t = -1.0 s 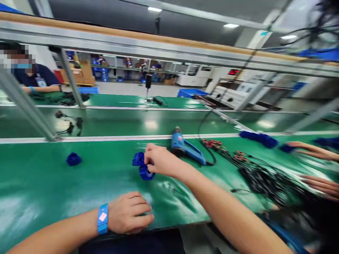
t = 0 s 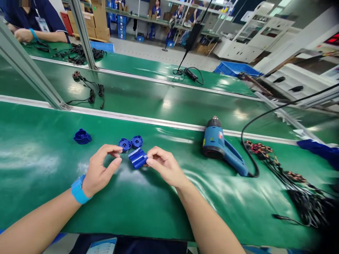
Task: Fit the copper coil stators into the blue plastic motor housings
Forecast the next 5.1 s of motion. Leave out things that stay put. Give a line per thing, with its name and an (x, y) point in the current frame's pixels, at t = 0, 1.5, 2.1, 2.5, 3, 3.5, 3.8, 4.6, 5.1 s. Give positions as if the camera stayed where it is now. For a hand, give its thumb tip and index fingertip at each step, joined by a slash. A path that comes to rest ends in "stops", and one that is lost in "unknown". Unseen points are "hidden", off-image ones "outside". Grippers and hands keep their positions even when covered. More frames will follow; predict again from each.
blue plastic motor housing: (138, 158) (113, 142) (106, 136) (95, 132) stops
blue plastic motor housing: (137, 142) (137, 142) (138, 148) (142, 154) (155, 176) (132, 183) (109, 151) (90, 143) (90, 143)
blue plastic motor housing: (124, 145) (124, 145) (124, 145) (124, 145) (124, 145) (124, 145) (123, 146) (119, 149) (116, 149)
left hand: (118, 158)/(120, 150) (112, 148)/(108, 134) (110, 142)/(113, 133) (124, 157)/(121, 137) (133, 191)/(131, 155) (123, 190)/(130, 199) (112, 159)/(110, 149) (125, 170)/(115, 138) (121, 158)/(110, 132)
right hand: (147, 160)/(147, 160) (140, 153)/(138, 145) (144, 151)/(145, 153) (150, 157)/(145, 163) (157, 164)/(148, 171) (141, 186)/(141, 187) (131, 160)/(131, 159) (132, 151)/(129, 154) (137, 133)/(137, 139)

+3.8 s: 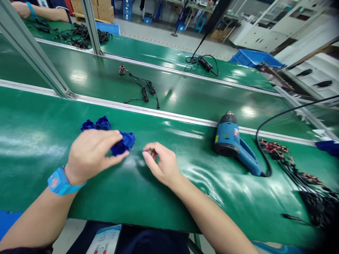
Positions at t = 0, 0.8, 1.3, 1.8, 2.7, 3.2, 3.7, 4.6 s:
blue plastic motor housing: (121, 145) (100, 126) stops
blue plastic motor housing: (133, 140) (133, 143) (128, 143) (125, 143) hidden hidden hidden hidden
copper coil stator with black cable: (122, 70) (122, 70) (122, 70) (122, 70) (186, 48) (230, 64) hidden (283, 101)
copper coil stator with black cable: hidden hidden hidden hidden (153, 71) (168, 73) (191, 87) (192, 99)
left hand: (124, 154)/(122, 143) (137, 165)/(128, 131) (133, 152)/(121, 124) (120, 149)/(114, 136) unknown
right hand: (144, 155)/(143, 153) (147, 146)/(143, 149) (149, 127)/(149, 133) (163, 99)/(168, 98) (175, 103)/(180, 99) (175, 93)/(185, 94) (191, 122)/(198, 123) (201, 153)/(208, 147)

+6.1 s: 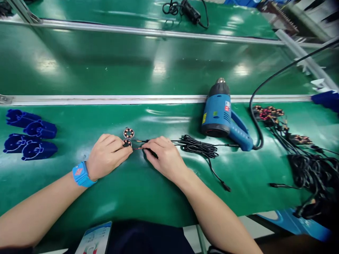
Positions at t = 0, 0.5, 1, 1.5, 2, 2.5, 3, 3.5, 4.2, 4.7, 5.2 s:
copper coil stator with black cable: (127, 144) (127, 147) (130, 154) (127, 154) (128, 155) (127, 154) (127, 154) (127, 154) (126, 149) (125, 147) (125, 147)
left hand: (130, 151)/(131, 151) (130, 152)/(126, 146) (132, 157)/(128, 150) (132, 161)/(128, 146) (132, 152)/(134, 149) (130, 140)/(133, 122) (130, 138)/(132, 124) (132, 145)/(131, 137) (127, 151)/(127, 152) (134, 179)/(125, 177) (139, 218)/(132, 209)
right hand: (145, 149)/(141, 148) (149, 151)/(138, 146) (140, 154)/(139, 155) (141, 152)/(135, 144) (146, 155)/(139, 144) (140, 146)/(135, 131) (138, 137)/(137, 139) (139, 134)/(134, 126) (145, 151)/(145, 149) (227, 122)/(228, 110) (220, 129)/(230, 123)

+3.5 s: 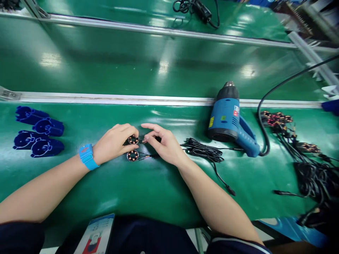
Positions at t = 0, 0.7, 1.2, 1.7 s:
copper coil stator with black cable: (133, 155) (132, 150) (130, 148) (130, 148)
left hand: (138, 146)/(137, 138) (133, 153)/(133, 153) (140, 180)/(131, 178) (142, 218)/(136, 209)
right hand: (145, 136)/(140, 127) (150, 153)/(151, 151) (238, 129)/(239, 116) (226, 134)/(237, 128)

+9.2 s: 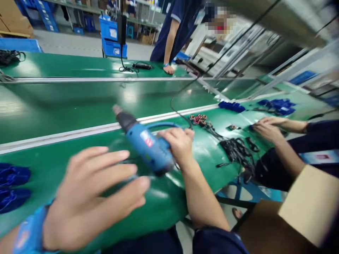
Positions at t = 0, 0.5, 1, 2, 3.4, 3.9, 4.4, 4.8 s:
blue heat gun: (149, 146) (154, 123) stops
right hand: (163, 137)/(157, 134) (164, 133)/(162, 121) (126, 173)/(126, 165) (127, 168)/(123, 164) (126, 160)/(122, 158) (126, 159)/(121, 158) (124, 160)/(119, 158) (146, 161)/(147, 151)

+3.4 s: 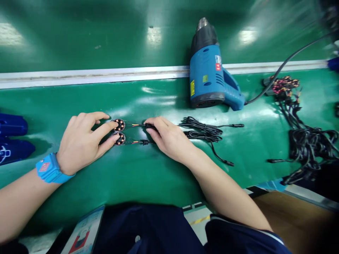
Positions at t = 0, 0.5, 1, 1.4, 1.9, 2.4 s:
copper coil stator with black cable: (120, 139) (120, 139) (120, 139) (118, 139) (117, 137) (129, 128)
copper coil stator with black cable: (119, 125) (120, 125) (119, 126) (118, 126) (119, 126) (131, 119)
left hand: (117, 137)/(117, 125) (117, 137)/(117, 125) (117, 136)/(117, 125) (118, 141)/(116, 135) (118, 141)/(117, 137) (120, 148)/(122, 133)
right hand: (149, 130)/(144, 126) (149, 129)/(142, 125) (147, 129)/(140, 124) (183, 140)/(188, 124) (208, 139)/(212, 132) (221, 141)/(226, 134)

